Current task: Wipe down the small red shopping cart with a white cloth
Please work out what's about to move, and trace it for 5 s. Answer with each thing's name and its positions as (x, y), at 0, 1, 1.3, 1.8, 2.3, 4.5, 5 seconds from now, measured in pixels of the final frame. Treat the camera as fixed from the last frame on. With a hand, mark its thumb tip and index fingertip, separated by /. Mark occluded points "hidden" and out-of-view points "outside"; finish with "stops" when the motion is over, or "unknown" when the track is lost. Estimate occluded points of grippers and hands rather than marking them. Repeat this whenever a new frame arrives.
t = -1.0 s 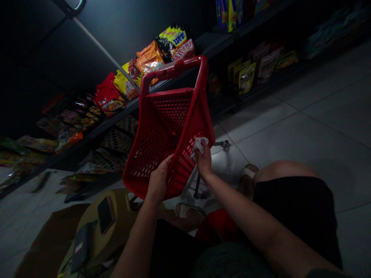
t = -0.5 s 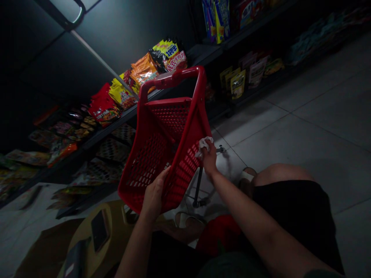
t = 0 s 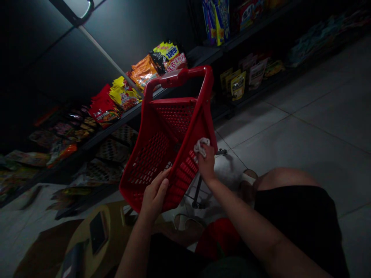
small red shopping cart: (169, 149) (152, 159) (151, 161) (151, 163) (151, 166) (147, 163) (149, 163)
white cloth: (201, 147) (171, 141) (150, 174) (177, 140) (188, 140) (202, 174) (192, 182)
left hand: (167, 179)/(170, 169) (153, 181)/(158, 172) (150, 184)/(156, 177) (146, 188)/(154, 182) (137, 193)/(141, 198) (160, 166)/(164, 167) (162, 165)/(165, 165)
right hand: (199, 154)/(199, 146) (176, 145)/(166, 145) (156, 171)/(153, 175) (178, 146)/(171, 146) (193, 143)/(180, 136) (203, 170)/(207, 162) (194, 178)/(199, 170)

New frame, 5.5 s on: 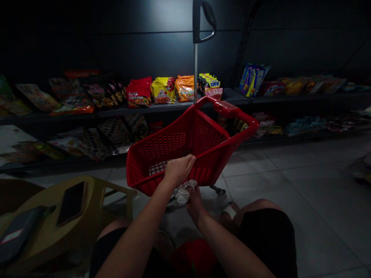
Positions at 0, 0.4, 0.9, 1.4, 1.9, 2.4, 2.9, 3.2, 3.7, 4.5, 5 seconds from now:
small red shopping cart: (184, 151) (179, 154) (179, 152) (175, 155) (173, 157) (169, 158) (164, 157) (168, 158) (175, 155) (175, 159) (176, 163)
white cloth: (197, 172) (199, 153) (188, 159) (201, 154) (217, 147) (241, 138) (229, 149) (224, 157) (232, 116) (195, 170) (199, 153)
left hand: (194, 159)/(193, 160) (185, 157)/(188, 161) (184, 155)/(185, 164) (206, 163)/(198, 140) (195, 161)/(194, 162) (183, 164)/(182, 166) (176, 167)/(175, 170) (171, 163)/(169, 172) (179, 158)/(177, 173) (175, 164)/(169, 178) (174, 164)/(166, 176)

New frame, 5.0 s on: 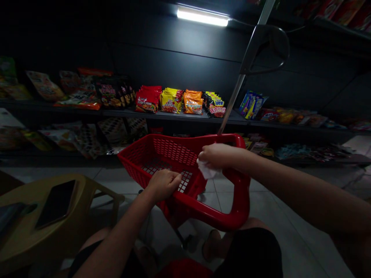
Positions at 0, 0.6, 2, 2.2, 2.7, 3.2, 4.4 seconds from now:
small red shopping cart: (183, 175) (184, 175) (184, 169) (185, 169) (182, 167) (183, 167) (195, 174)
white cloth: (206, 168) (214, 146) (211, 192) (208, 191) (201, 204) (212, 191) (210, 179)
left hand: (181, 175)/(172, 186) (179, 176)/(173, 189) (179, 169)/(172, 179) (181, 169)/(173, 180) (172, 167)/(167, 179) (174, 174)/(178, 185) (167, 166)/(163, 185)
right hand: (208, 166)/(204, 164) (219, 149)/(218, 148) (212, 208)/(216, 200) (207, 196)/(217, 197) (208, 222)/(200, 211) (207, 213)/(204, 207) (209, 193)/(203, 186)

